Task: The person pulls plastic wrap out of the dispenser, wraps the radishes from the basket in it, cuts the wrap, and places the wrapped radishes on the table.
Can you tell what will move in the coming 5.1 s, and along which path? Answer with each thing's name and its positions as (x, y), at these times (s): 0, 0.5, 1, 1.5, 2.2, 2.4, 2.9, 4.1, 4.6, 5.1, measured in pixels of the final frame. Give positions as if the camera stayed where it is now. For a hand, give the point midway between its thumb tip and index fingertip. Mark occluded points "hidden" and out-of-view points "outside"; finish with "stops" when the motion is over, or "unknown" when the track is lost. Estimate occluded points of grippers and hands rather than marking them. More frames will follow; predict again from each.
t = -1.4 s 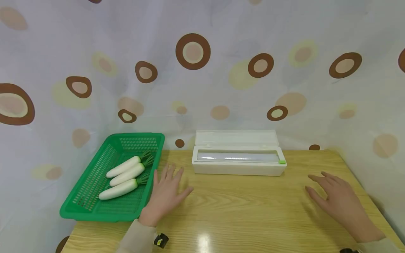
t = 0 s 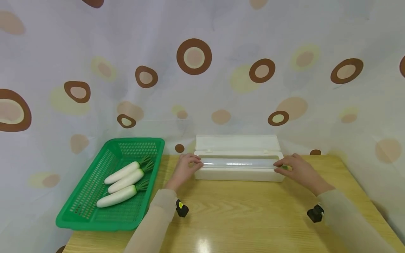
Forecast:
clear plastic wrap: (239, 164) (238, 164) (237, 163) (237, 161) (237, 161) (237, 161) (238, 162) (240, 159) (240, 157) (240, 155)
left hand: (207, 163) (207, 161) (207, 157) (206, 156) (206, 156) (205, 156) (207, 162) (207, 154) (205, 149) (205, 144)
right hand: (276, 167) (276, 166) (276, 166) (275, 162) (274, 160) (274, 160) (275, 162) (279, 156) (281, 151) (283, 147)

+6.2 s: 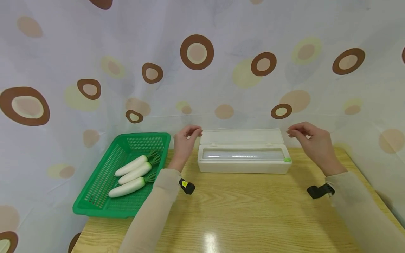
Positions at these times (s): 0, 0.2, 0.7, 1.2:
left hand: (206, 128) (205, 127) (205, 124) (202, 121)
right hand: (291, 130) (291, 129) (295, 125) (298, 122)

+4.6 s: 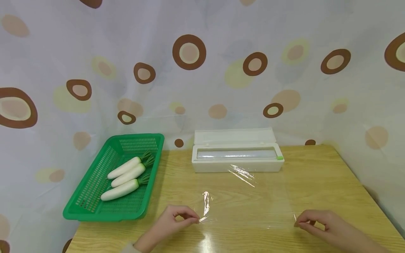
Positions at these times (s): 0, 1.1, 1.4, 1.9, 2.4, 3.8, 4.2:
left hand: (202, 215) (208, 229) (210, 224) (211, 225) (211, 223) (203, 204) (183, 168)
right hand: (299, 222) (288, 222) (287, 221) (282, 224) (287, 227) stops

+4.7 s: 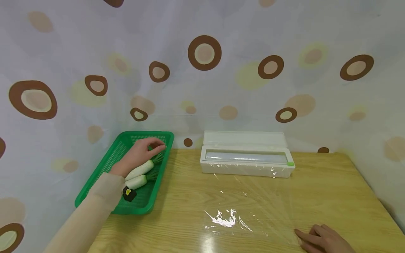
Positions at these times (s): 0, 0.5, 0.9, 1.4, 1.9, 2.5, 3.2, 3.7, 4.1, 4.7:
white radish with green stalks: hidden (137, 162) (137, 162) (137, 162) (137, 162) (137, 162) (140, 150) (148, 150) (162, 146) (195, 159)
left hand: (171, 147) (156, 145) (152, 151) (149, 158) (145, 161) (145, 161) (147, 151) (154, 150) (169, 147) (199, 160)

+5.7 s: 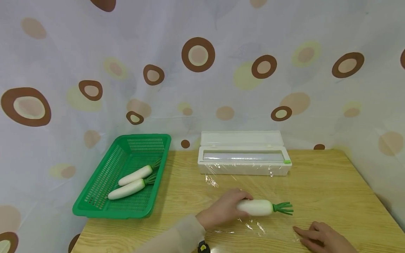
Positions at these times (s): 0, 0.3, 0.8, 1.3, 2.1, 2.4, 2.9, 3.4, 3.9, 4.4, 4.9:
left hand: (254, 205) (253, 208) (252, 211) (252, 209) (242, 205) (229, 229) (226, 230) (222, 222) (224, 211) (225, 203) (224, 196)
right hand: (296, 231) (295, 230) (296, 230) (297, 231) (296, 235) (297, 236) (299, 232) (300, 227) (300, 224) (297, 216) (295, 209)

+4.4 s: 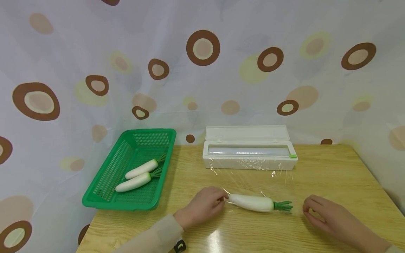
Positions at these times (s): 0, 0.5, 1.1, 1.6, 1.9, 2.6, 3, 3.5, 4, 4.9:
white radish with green stalks: (254, 203) (254, 203) (254, 203) (255, 202) (257, 202) (256, 203) (256, 202) (254, 201) (256, 199) (255, 193)
left hand: (230, 197) (228, 190) (230, 189) (256, 195) (259, 195) (257, 194) (255, 191) (248, 188) (256, 196) (250, 188)
right hand: (302, 211) (301, 204) (298, 203) (298, 203) (299, 196) (266, 204) (268, 202) (269, 200) (269, 198) (266, 190)

